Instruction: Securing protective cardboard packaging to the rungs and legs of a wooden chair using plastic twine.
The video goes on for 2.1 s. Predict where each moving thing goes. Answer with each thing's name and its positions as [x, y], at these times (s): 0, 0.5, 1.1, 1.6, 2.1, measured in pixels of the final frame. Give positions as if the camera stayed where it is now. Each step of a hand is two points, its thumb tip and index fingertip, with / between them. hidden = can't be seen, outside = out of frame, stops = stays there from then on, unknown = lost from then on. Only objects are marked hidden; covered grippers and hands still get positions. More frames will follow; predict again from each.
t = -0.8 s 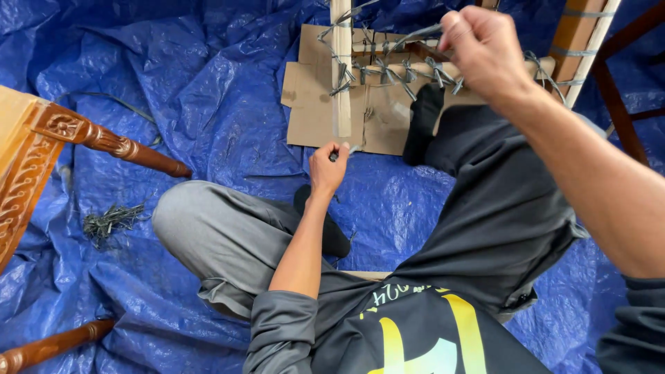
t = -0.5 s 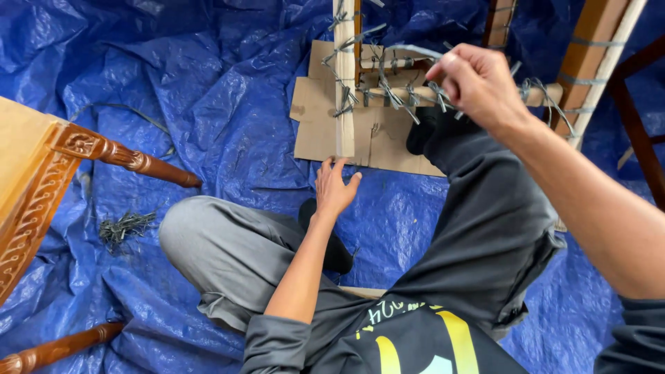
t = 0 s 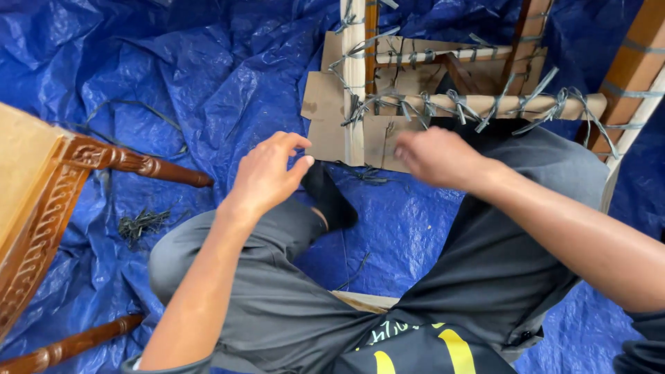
short strip of grey plastic twine: [390, 135] [392, 145] [362, 116] [337, 121] [342, 127]
left hand: [310, 161]/[305, 149] [310, 116]/[312, 116] [342, 122]/[345, 119] [330, 129]/[325, 134] [342, 146]/[337, 146]
right hand: [399, 154]/[401, 151] [413, 149]/[415, 148] [379, 124]/[380, 127] [360, 131]/[367, 125] [348, 132]/[351, 124]

